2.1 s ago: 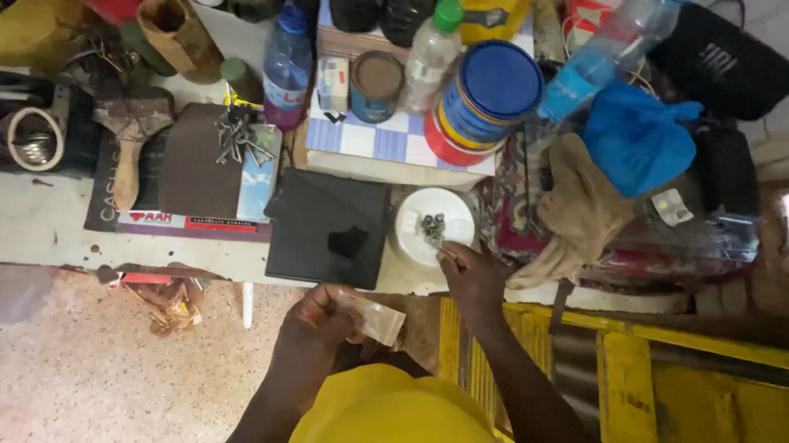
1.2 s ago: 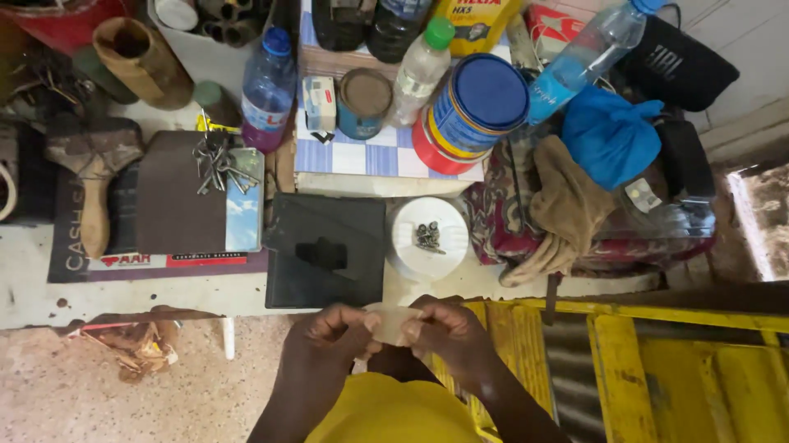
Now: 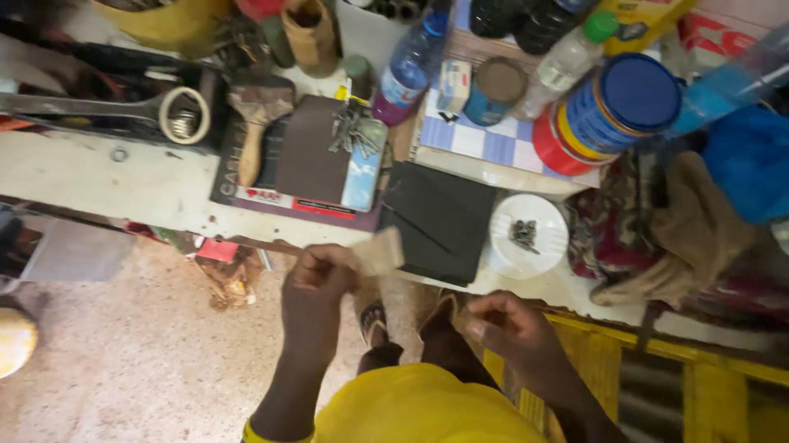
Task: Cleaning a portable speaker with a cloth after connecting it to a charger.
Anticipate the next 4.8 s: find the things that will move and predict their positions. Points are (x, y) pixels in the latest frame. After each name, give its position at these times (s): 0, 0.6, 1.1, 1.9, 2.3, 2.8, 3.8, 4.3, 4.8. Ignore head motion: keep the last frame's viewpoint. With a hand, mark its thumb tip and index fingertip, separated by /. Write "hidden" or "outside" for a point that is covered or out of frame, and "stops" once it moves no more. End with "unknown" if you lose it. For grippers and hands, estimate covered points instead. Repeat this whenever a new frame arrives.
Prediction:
small clear plastic bag: (377, 252) (310, 147) (308, 143) stops
small yellow and silver glue tube: (351, 97) (351, 97) (351, 97) (351, 97) (356, 129) (365, 186) (406, 257) (384, 220) (370, 207)
left hand: (350, 265)/(346, 262) (299, 184)/(297, 178) (324, 175)/(323, 174) (328, 76)/(319, 75) (345, 80)/(339, 77) (323, 133)/(325, 129) (332, 144)/(333, 146) (332, 207)/(369, 156) (322, 175)/(332, 160)
right hand: (478, 331)/(475, 313) (495, 327)/(490, 319) (513, 290)/(507, 281) (473, 255)/(471, 251) (456, 262)/(458, 258) (408, 223)/(411, 212) (399, 236)/(402, 227) (409, 222)/(413, 215) (388, 222)/(384, 215)

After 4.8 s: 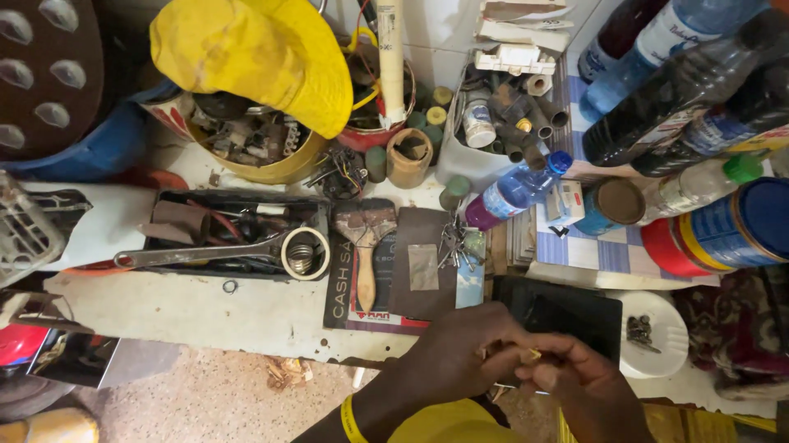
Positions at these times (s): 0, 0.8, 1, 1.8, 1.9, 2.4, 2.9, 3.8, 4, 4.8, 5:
small yellow and silver glue tube: (530, 357) (501, 358) (494, 356) (499, 358) (499, 358) (505, 366) (434, 286) (337, 178) stops
short dark green cylinder: (455, 192) (455, 192) (455, 192) (455, 192) (455, 192) (455, 192) (455, 192) (455, 192) (455, 192) (447, 184) (438, 178)
left hand: (526, 363)/(534, 347) (252, 262)/(211, 263) (249, 263)/(206, 252) (261, 291)/(225, 287) (295, 303)/(279, 286) (502, 389)/(512, 345) (354, 180)/(352, 170) (400, 255)/(399, 243) (405, 244)/(404, 232) (458, 194)/(442, 178) (443, 188)/(429, 169)
right hand: (545, 366)/(529, 352) (523, 354)/(518, 348) (517, 358)/(514, 353) (520, 358)/(518, 353) (523, 362)/(520, 355) (528, 372)/(526, 368) (541, 376)/(531, 354) (556, 367)/(544, 354) (561, 369)/(549, 354) (569, 375)/(559, 358) (566, 373)/(555, 359)

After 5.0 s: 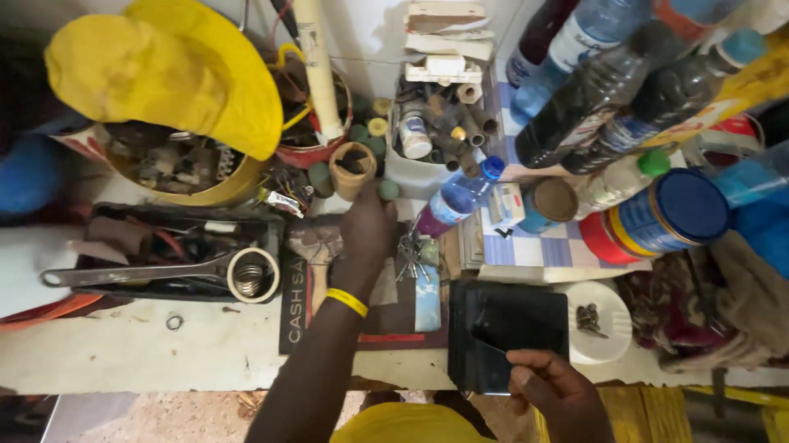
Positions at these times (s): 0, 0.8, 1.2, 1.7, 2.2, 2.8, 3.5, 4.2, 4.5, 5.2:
bunch of metal keys: (414, 257) (421, 233) (369, 231) (354, 241) (336, 253) stops
shiny threaded metal fitting: (249, 278) (249, 278) (249, 278) (249, 278) (249, 278) (273, 289) (306, 304) (334, 325) (339, 336) (352, 349)
left hand: (393, 202)/(377, 184) (428, 248)/(414, 234) (366, 228)/(354, 229) (369, 283)/(362, 260) (337, 301)/(336, 286) (252, 274)/(254, 263) (269, 306)/(300, 319) (311, 335)/(330, 301) (309, 351)/(330, 311) (339, 381)/(334, 325)
right hand: (525, 372)/(514, 360) (519, 368)/(508, 355) (527, 371)/(515, 357) (535, 377)/(592, 308) (474, 396)/(501, 316) (441, 410)/(433, 387) (281, 332)/(297, 280) (327, 351)/(336, 311) (344, 363)/(353, 327) (361, 379)/(370, 331)

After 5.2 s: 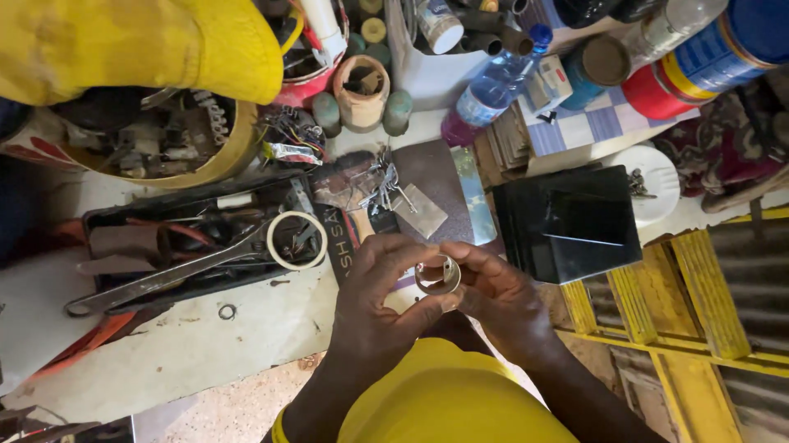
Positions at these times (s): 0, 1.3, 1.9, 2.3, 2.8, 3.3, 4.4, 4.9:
shiny threaded metal fitting: (436, 274) (432, 290) (435, 298) (451, 284) (443, 280) (441, 272) (438, 269) (425, 266)
thin white tape ring: (297, 240) (297, 240) (297, 240) (305, 234) (241, 199) (253, 206) stops
large adjustable wrench: (182, 272) (182, 272) (182, 272) (182, 272) (182, 272) (174, 265) (190, 256) (227, 253)
left hand: (452, 305)/(431, 252) (458, 322)/(435, 259) (453, 330)/(441, 270) (363, 261)/(340, 240) (266, 238)/(264, 234) (210, 261)/(211, 233) (254, 250)/(248, 237) (402, 277)/(410, 257)
right hand: (460, 298)/(449, 251) (461, 286)/(441, 270) (457, 294)/(442, 280) (467, 281)/(457, 273) (458, 276)/(448, 265) (458, 263)/(447, 256) (452, 264)/(439, 258) (439, 273)/(433, 250)

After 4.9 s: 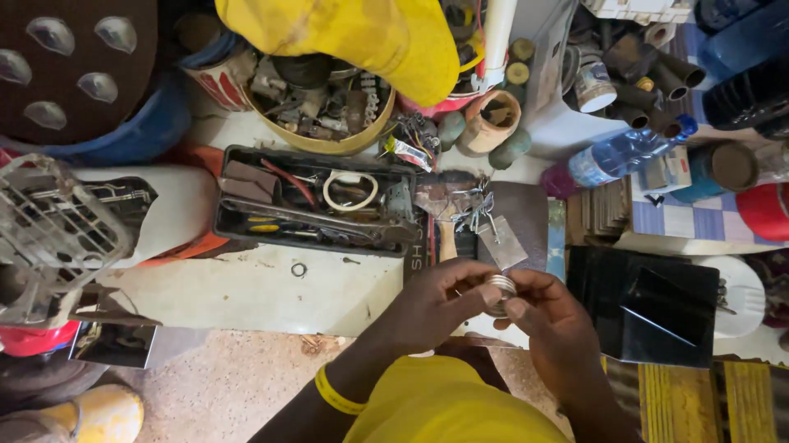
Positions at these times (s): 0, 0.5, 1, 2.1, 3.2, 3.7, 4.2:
shiny threaded metal fitting: (498, 294) (511, 304) (488, 299) (506, 317) (465, 291) (430, 282) (404, 266)
left hand: (493, 295)/(499, 280) (402, 288)/(402, 284) (309, 273)/(304, 274) (510, 340)/(497, 316) (430, 280)/(433, 266) (430, 280)/(435, 270) (404, 257)/(417, 255)
right hand: (516, 305)/(512, 282) (529, 307)/(519, 288) (505, 303)/(493, 286) (535, 342)/(530, 313) (591, 362)/(556, 331) (711, 315)/(666, 287) outside/(784, 231)

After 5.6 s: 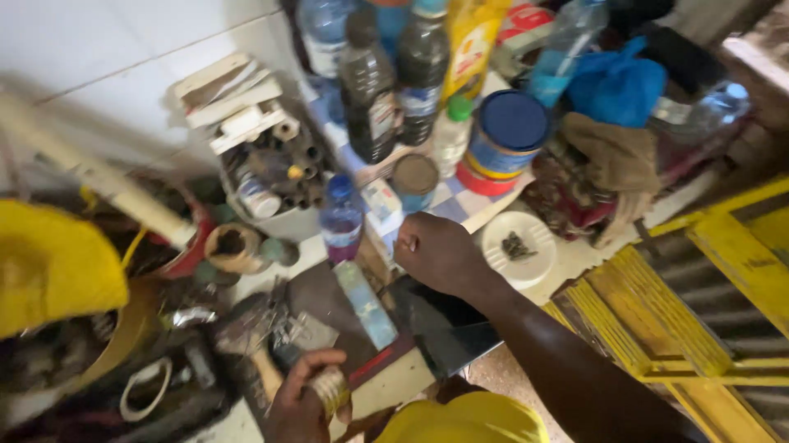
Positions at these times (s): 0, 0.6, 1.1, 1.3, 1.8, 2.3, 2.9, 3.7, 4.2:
shiny threaded metal fitting: (329, 388) (296, 384) (327, 362) (340, 361) (362, 352) (374, 361) (372, 359) (375, 342) (385, 343)
yellow cloth hat: (49, 268) (49, 268) (49, 268) (49, 268) (49, 268) (49, 268) (49, 268) (49, 268) outside
left hand: (334, 375)/(340, 361) (299, 382)/(306, 363) (334, 385)/(327, 328) (345, 380)/(332, 329) (364, 378)/(351, 359) (366, 373)/(368, 366) (354, 362)/(361, 369) (110, 313)/(13, 320) outside
right hand: (398, 244)/(408, 240) (357, 283)/(358, 270) (350, 362)/(337, 339) (360, 369)/(350, 352) (381, 352)/(361, 330) (393, 355)/(366, 340) (388, 344)/(366, 335) (386, 350)/(365, 319) (397, 357)/(376, 323)

